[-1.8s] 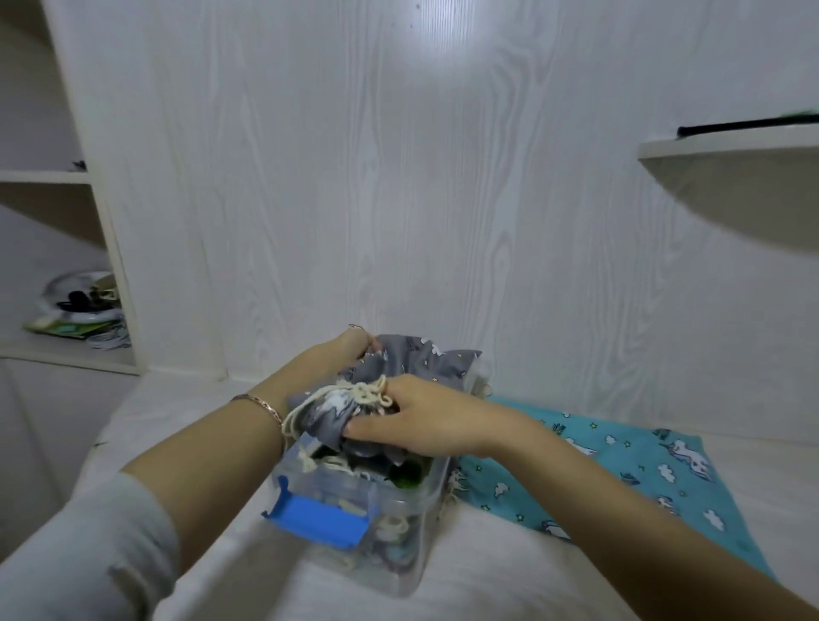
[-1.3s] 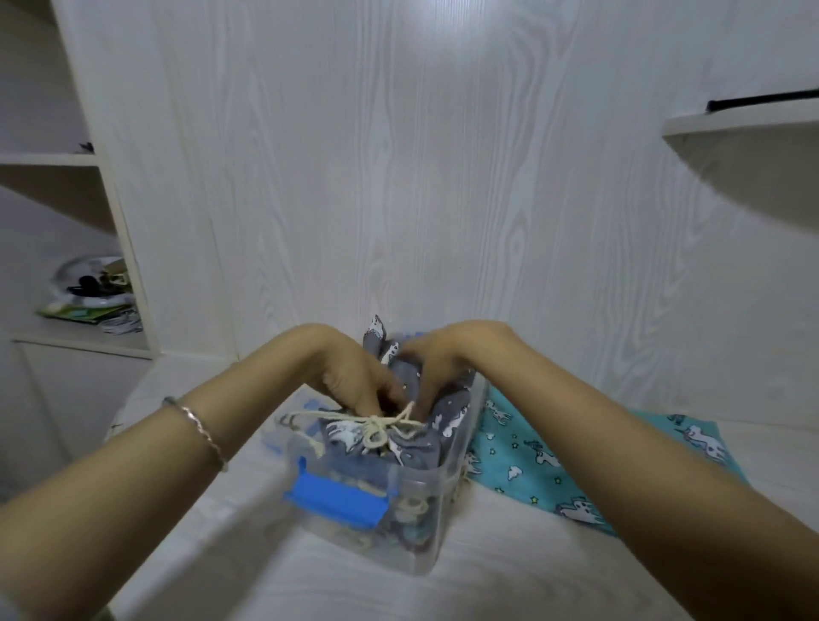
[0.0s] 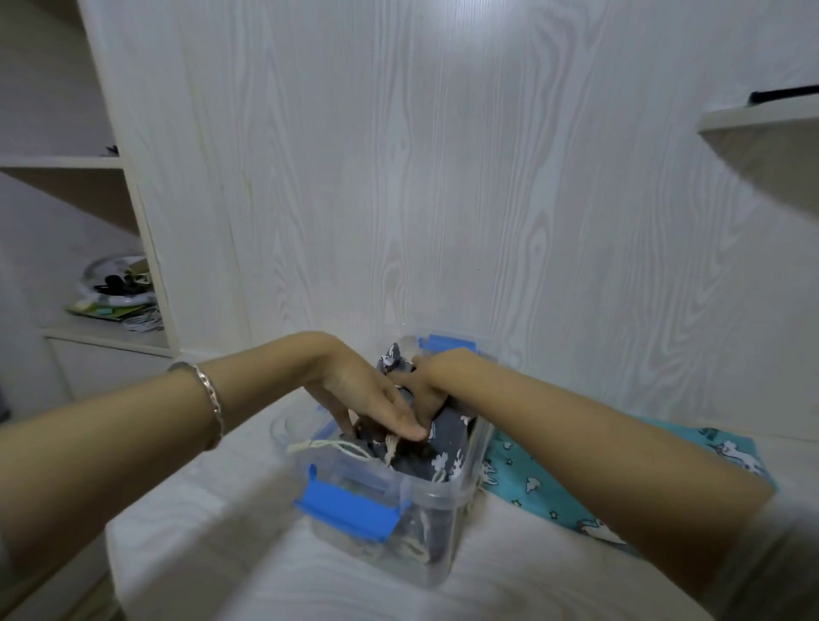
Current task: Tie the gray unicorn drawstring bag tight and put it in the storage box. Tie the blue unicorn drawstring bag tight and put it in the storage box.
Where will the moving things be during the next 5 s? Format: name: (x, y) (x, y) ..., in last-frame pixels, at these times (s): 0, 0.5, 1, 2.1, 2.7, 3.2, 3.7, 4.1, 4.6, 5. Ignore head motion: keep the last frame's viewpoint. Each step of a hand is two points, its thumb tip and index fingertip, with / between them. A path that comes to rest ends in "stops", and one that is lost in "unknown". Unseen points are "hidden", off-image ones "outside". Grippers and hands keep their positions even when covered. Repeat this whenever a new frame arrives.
gray unicorn drawstring bag: (422, 429) (421, 422) (429, 420) (554, 514) stops
blue unicorn drawstring bag: (563, 493) (563, 493) (563, 493) (811, 569) (789, 554) (741, 586) (701, 574) (729, 620) outside outside
left hand: (419, 449)/(420, 455) (350, 470)/(397, 434) (342, 464)/(372, 450) (577, 481)/(609, 504) (585, 485)/(573, 497) (597, 531)/(510, 481) (536, 371)/(565, 416) (496, 335)/(503, 365) (625, 359)/(657, 378) (655, 382)/(606, 398)
right hand: (425, 435)/(389, 373) (420, 445)/(392, 372) (420, 422)/(397, 366) (607, 529)/(601, 493) (768, 452)/(709, 472) (773, 432)/(730, 413) (729, 447)/(743, 474) (713, 433)/(693, 467) (638, 494)/(558, 471) (653, 425)/(621, 461)

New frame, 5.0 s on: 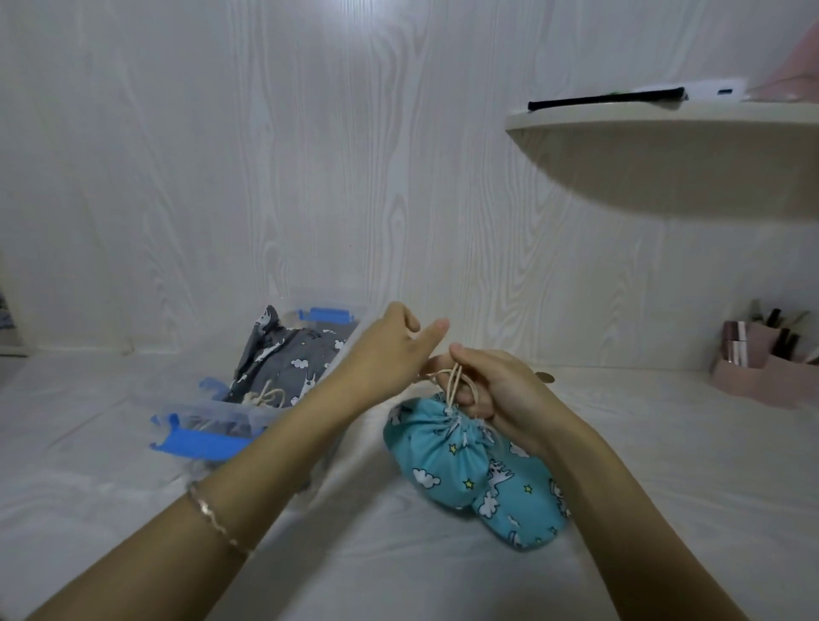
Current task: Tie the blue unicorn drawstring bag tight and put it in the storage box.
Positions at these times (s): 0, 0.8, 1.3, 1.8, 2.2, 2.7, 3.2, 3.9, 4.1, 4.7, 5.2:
blue unicorn drawstring bag: (473, 471) (480, 469) (492, 462) (491, 464) (480, 459) (477, 467) (480, 468) (477, 461) (475, 458) (474, 454) (478, 459)
left hand: (448, 317)/(425, 335) (435, 358)/(433, 371) (335, 309)/(346, 311) (492, 373)/(475, 390) (463, 347)/(471, 375) (462, 366)/(450, 394) (458, 353)/(457, 383) (412, 333)/(420, 356) (407, 327)/(419, 346) (406, 325)/(417, 344) (413, 346)/(419, 363)
right hand: (448, 348)/(424, 376) (464, 339)/(439, 360) (495, 337)/(470, 357) (472, 335)/(455, 351) (464, 375)/(479, 353) (462, 384)/(450, 397) (464, 334)/(434, 344) (498, 346)/(502, 381) (476, 411)/(478, 395) (478, 382)/(469, 386) (475, 343)/(463, 357)

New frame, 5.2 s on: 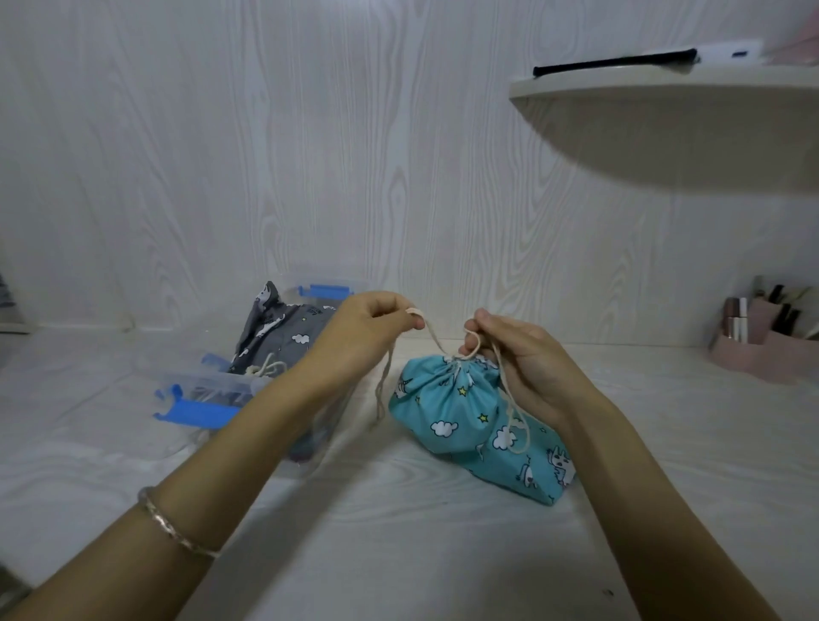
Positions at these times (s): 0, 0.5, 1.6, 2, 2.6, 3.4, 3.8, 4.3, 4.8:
blue unicorn drawstring bag: (479, 428) (465, 445) (462, 446) (466, 443) (461, 436) (473, 433) (475, 437) stops
left hand: (415, 318)/(420, 335) (436, 325)/(451, 317) (425, 369)/(429, 373) (435, 367)/(428, 364) (443, 352)/(436, 359) (440, 342)/(448, 348) (436, 357)/(437, 370) (438, 352)/(436, 369) (444, 357)/(442, 376)
right hand: (476, 315)/(464, 329) (433, 355)/(423, 375) (430, 369)/(423, 359) (432, 365)/(424, 370) (439, 361)/(410, 366) (449, 350)/(440, 360) (445, 355)/(439, 368) (449, 350)/(449, 357) (455, 363)/(441, 378)

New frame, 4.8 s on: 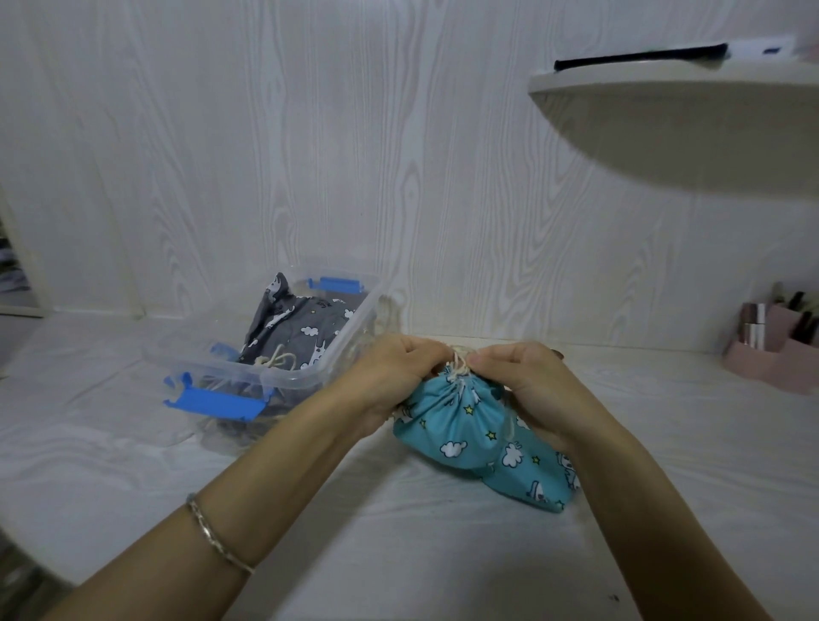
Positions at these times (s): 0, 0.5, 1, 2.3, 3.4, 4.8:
blue unicorn drawstring bag: (481, 438) (479, 440) (479, 438) (506, 419) (511, 433) (472, 408)
left hand: (454, 354)/(452, 373) (453, 366)/(440, 374) (460, 349)/(466, 364) (446, 337)/(451, 339) (435, 320)/(415, 343) (427, 336)/(465, 350)
right hand: (465, 360)/(450, 375) (462, 353)/(466, 350) (467, 354)/(461, 359) (508, 338)/(501, 342) (496, 328)/(530, 370) (482, 400)/(491, 417)

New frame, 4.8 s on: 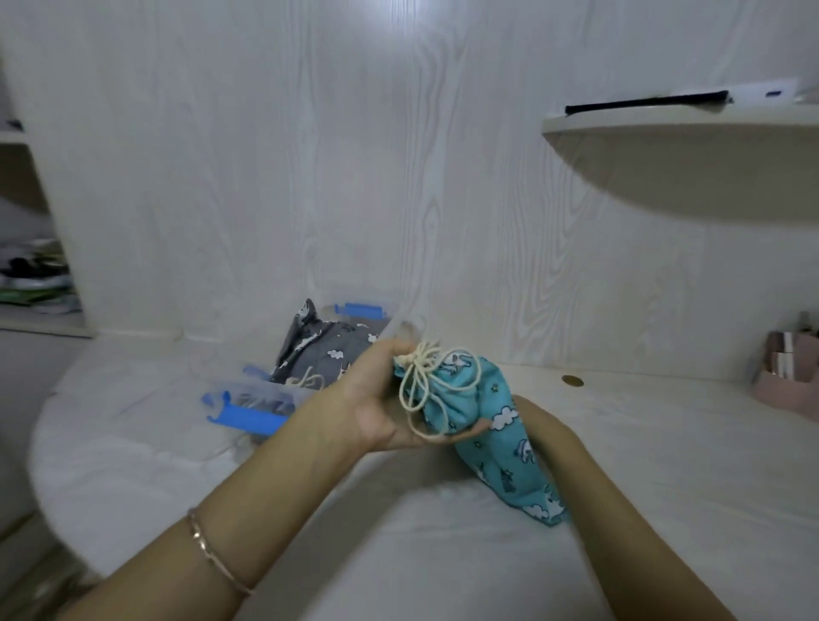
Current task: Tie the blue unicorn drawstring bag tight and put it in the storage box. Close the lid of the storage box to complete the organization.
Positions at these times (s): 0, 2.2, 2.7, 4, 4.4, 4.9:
blue unicorn drawstring bag: (489, 429) (321, 345) (290, 323) stops
clear plastic storage box with blue latches: (301, 399) (301, 399) (301, 399) (301, 399) (317, 410) (317, 397)
clear box lid with blue handle: (239, 371) (239, 371) (239, 371) (286, 333) (302, 344) (306, 345)
right hand: (500, 425)/(509, 442) (326, 364)/(312, 327) (287, 305)/(285, 302) (384, 289)/(392, 270) (385, 303)/(398, 285) (398, 312)/(404, 297)

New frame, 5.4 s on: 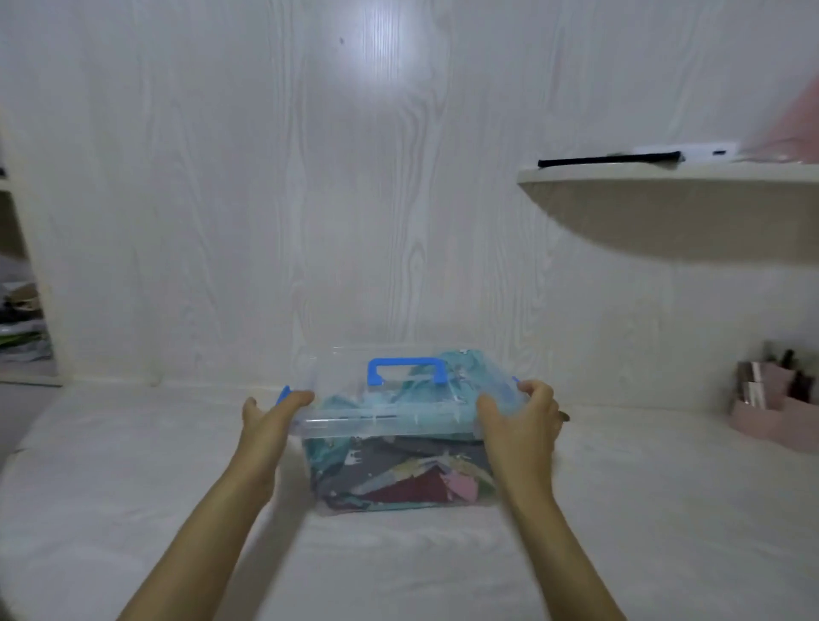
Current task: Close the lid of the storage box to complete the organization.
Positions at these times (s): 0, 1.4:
clear plastic storage box with blue latches: (407, 461) (424, 470)
clear box lid with blue handle: (407, 388) (430, 393)
left hand: (319, 392)/(263, 392) (325, 393)/(323, 375)
right hand: (485, 398)/(518, 388) (508, 412)/(579, 376)

